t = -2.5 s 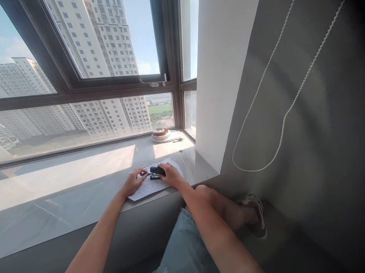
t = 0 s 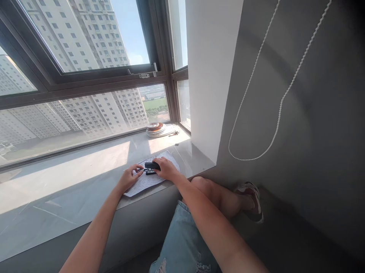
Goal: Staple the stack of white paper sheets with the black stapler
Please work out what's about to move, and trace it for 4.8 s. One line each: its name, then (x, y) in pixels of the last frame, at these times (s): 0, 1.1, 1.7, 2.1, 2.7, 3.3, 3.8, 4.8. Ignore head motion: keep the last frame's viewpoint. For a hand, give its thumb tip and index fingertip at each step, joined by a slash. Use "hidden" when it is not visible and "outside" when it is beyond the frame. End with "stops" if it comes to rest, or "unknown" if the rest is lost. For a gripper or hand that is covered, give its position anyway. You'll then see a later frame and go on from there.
black stapler: (152, 167) (150, 168) (147, 172) (147, 173) (144, 174) (144, 175) (148, 170) (148, 170)
left hand: (143, 171)/(143, 169) (140, 171)/(139, 167) (142, 173)/(140, 169) (140, 174)/(142, 170) (136, 177)/(142, 171) (136, 177)/(142, 172) (139, 173)/(141, 173) (75, 200)/(77, 193)
right hand: (155, 171)/(152, 163) (150, 172)/(147, 164) (147, 176)/(144, 169) (160, 159)/(156, 158) (172, 159)/(167, 160) (158, 167)/(157, 161) (168, 166)/(168, 158) (154, 157)/(156, 151)

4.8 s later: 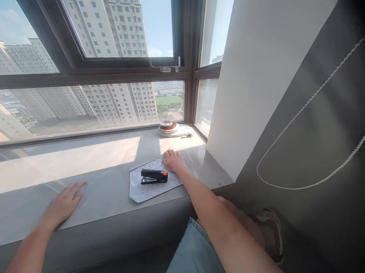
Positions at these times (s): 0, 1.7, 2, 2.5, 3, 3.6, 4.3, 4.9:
black stapler: (154, 177) (154, 177) (163, 176) (163, 175) (166, 174) (163, 172) stops
right hand: (163, 158)/(166, 152) (177, 153)/(174, 155) (156, 183)/(155, 166) (167, 174)/(159, 165) (177, 160)/(174, 162) (169, 171)/(165, 162) (177, 156)/(174, 151) (163, 153)/(161, 153)

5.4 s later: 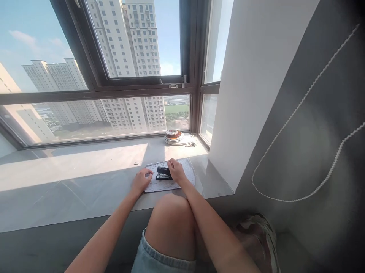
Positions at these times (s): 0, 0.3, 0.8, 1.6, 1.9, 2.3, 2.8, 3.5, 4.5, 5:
black stapler: (165, 173) (167, 173) (167, 173) (170, 161) (192, 160) (173, 163) (188, 160) (190, 164) stops
left hand: (151, 175)/(153, 174) (151, 166)/(153, 167) (156, 169)/(158, 169) (155, 169)/(157, 169) (155, 169)/(156, 169) (155, 169)/(156, 169) (153, 170)/(155, 169) stops
right hand: (169, 161)/(168, 166) (175, 162)/(174, 165) (161, 157)/(164, 157) (173, 164)/(168, 157) (195, 163)/(190, 158) (180, 165)/(172, 160) (193, 163)/(186, 158) (195, 168)/(186, 162) (186, 161)/(190, 163) (184, 164)/(191, 163)

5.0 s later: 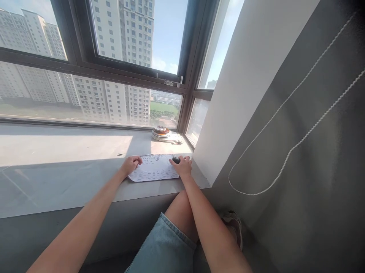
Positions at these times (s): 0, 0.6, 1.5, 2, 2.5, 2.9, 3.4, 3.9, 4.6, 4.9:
black stapler: (177, 161) (184, 157) (152, 166) (153, 166) (153, 166) (153, 166) (153, 166) (153, 166) (149, 162) (152, 156)
left hand: (137, 164)/(142, 164) (137, 164)/(142, 164) (138, 163)/(141, 164) (138, 163)/(141, 164) (139, 160)/(141, 158) (139, 161)/(141, 158) (138, 155)/(139, 158) (139, 154)/(140, 159) (140, 154)/(139, 158) (138, 153)/(138, 153)
right hand: (171, 159)/(177, 159) (181, 156)/(184, 157) (158, 153)/(158, 155) (163, 163)/(162, 163) (163, 163)/(162, 164) (164, 163)/(163, 164) (163, 164)/(162, 165) (162, 164)/(163, 166) (154, 166)/(155, 161) (160, 160)/(157, 157)

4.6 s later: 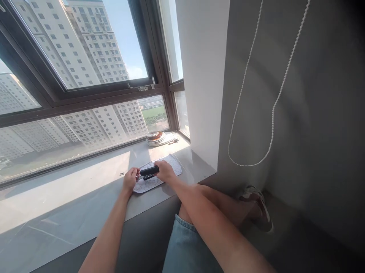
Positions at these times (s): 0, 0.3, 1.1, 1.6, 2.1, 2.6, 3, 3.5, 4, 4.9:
black stapler: (149, 172) (150, 165) (144, 165) (154, 165) (153, 168) (155, 169) (154, 169) (151, 167) (155, 169) (155, 169)
left hand: (139, 167)/(140, 171) (136, 167)/(137, 167) (136, 169)/(138, 167) (141, 171)/(145, 171) (140, 172)/(144, 171) (142, 176)/(139, 184) (144, 177)/(142, 184) (143, 175)/(141, 181) (136, 171)/(139, 171) (125, 178)/(126, 174)
right hand: (156, 174)/(155, 168) (159, 166)/(155, 165) (152, 167)/(149, 167) (156, 168)/(159, 165) (154, 171)/(158, 166) (143, 178)/(139, 177) (143, 177)/(141, 177) (144, 174)/(144, 173) (157, 160)/(155, 159) (186, 158)/(185, 154)

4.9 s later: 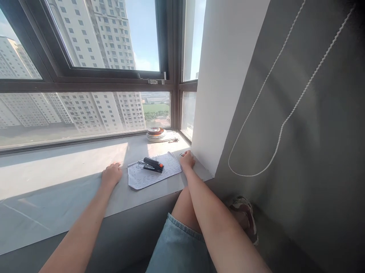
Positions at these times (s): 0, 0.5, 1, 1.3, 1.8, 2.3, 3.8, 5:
stack of white paper sheets: (153, 174) (153, 174) (153, 174) (153, 174) (153, 174) (153, 174) (153, 184) (157, 182)
left hand: (120, 168)/(121, 165) (120, 166)/(121, 166) (126, 162)/(126, 164) (129, 162)/(130, 162) (130, 163)/(132, 163) (135, 165)/(139, 163) (140, 172)/(142, 171) (139, 172)/(141, 171)
right hand: (184, 159)/(184, 154) (180, 159)/(178, 155) (180, 156)/(176, 154) (175, 151)/(172, 149) (156, 171)/(152, 163) (156, 175)/(153, 167) (156, 176)/(150, 169) (158, 174)/(156, 168)

